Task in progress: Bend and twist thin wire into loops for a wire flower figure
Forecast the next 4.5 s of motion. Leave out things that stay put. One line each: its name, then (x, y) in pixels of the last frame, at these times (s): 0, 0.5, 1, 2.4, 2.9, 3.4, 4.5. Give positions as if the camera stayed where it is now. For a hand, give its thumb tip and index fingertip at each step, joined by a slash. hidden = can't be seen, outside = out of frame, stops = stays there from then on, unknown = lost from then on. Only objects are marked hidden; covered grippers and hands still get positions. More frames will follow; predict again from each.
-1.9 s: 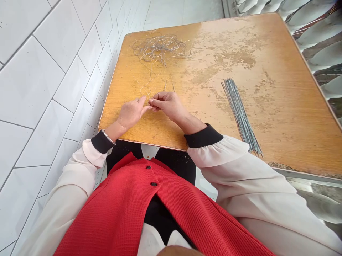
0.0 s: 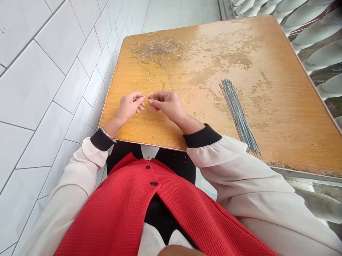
left hand: (144, 98)/(145, 101) (146, 87)/(146, 101) (150, 89)/(144, 103) (145, 99)/(145, 103) (144, 102)/(147, 99) (145, 106)/(148, 101) (140, 103)/(140, 101)
right hand: (145, 102)/(148, 101) (144, 103)/(147, 103) (143, 105)/(146, 105) (149, 100)/(151, 102) (151, 98)/(152, 99) (151, 96)/(155, 99) (171, 101)/(164, 99)

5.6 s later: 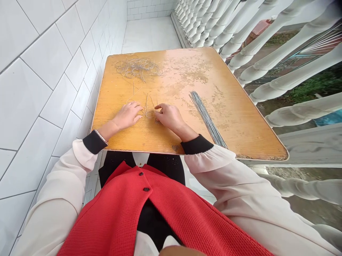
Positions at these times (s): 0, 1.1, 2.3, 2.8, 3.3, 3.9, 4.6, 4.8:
thin silver wire with loop: hidden hidden hidden (127, 107) (131, 108) (146, 101) (153, 103) (157, 101)
left hand: (140, 116)/(143, 111) (147, 124)/(152, 119) (127, 100)/(130, 99) (125, 110)/(127, 109) (115, 101)/(119, 98) (142, 91)/(140, 98) (151, 96)/(149, 102) (157, 91)/(153, 101)
right hand: (156, 113)/(154, 109) (160, 107)/(153, 106) (142, 101)/(138, 102) (131, 113)/(129, 115) (132, 108)/(130, 111) (149, 88)/(153, 97) (151, 85)/(155, 95) (150, 84)/(156, 92)

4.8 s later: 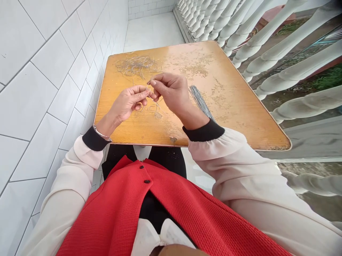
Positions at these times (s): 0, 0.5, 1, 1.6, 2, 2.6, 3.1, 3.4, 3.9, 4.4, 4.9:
thin silver wire with loop: (152, 97) (135, 99) (133, 106) (143, 107) (152, 101) (153, 104) (151, 98) (152, 97) (153, 95) (152, 99) (150, 107)
left hand: (152, 88)/(149, 96) (131, 101)/(133, 104) (124, 104)/(126, 109) (132, 100)/(132, 105) (117, 75)/(123, 69) (150, 112)/(155, 109) (143, 103)/(140, 105) (133, 99)/(132, 103) (136, 96)/(137, 99) (140, 99)/(140, 104) (148, 114)/(145, 117)
right hand: (145, 81)/(151, 88) (163, 96)/(161, 98) (173, 89)/(170, 93) (138, 110)/(141, 113) (148, 101)/(149, 105) (147, 96)/(147, 97) (152, 93)/(152, 92) (154, 88)/(152, 90) (148, 97)/(147, 99) (147, 104)/(152, 107) (145, 108)/(151, 112)

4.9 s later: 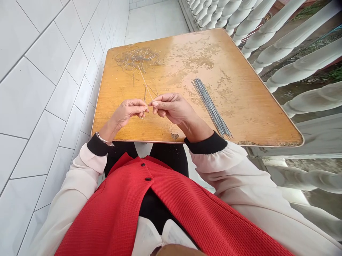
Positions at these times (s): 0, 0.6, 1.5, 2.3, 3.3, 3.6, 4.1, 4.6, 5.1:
thin silver wire with loop: (151, 102) (150, 104) (150, 85) (150, 88) (150, 89) (151, 88) (150, 90) (147, 93) (147, 93)
left hand: (148, 108)/(146, 112) (149, 106)/(147, 109) (141, 86)/(142, 90) (142, 93)/(143, 92) (140, 94)/(142, 93) (140, 94)/(142, 93) (140, 94)/(142, 94) (139, 97)/(143, 98) (139, 97)/(143, 97)
right hand: (146, 103)/(152, 107) (146, 105)/(151, 109) (147, 84)/(146, 89) (147, 89)/(147, 93) (148, 93)/(148, 93) (149, 93)/(148, 94) (147, 95)/(147, 95) (144, 97)/(147, 96) (143, 95)/(146, 97)

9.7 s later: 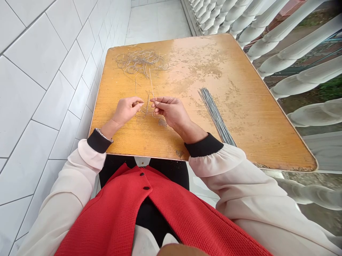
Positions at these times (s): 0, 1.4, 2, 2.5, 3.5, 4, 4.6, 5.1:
thin silver wire with loop: (153, 99) (146, 102) (142, 105) (142, 107) (149, 103) stops
left hand: (141, 104)/(143, 106) (142, 102)/(144, 106) (141, 97)/(141, 100) (144, 99)/(144, 103) (146, 104)/(146, 108) stops
right hand: (150, 103)/(151, 103) (142, 107)/(145, 110) (140, 115)/(141, 116) (139, 112)/(142, 115) (145, 105)/(149, 109) stops

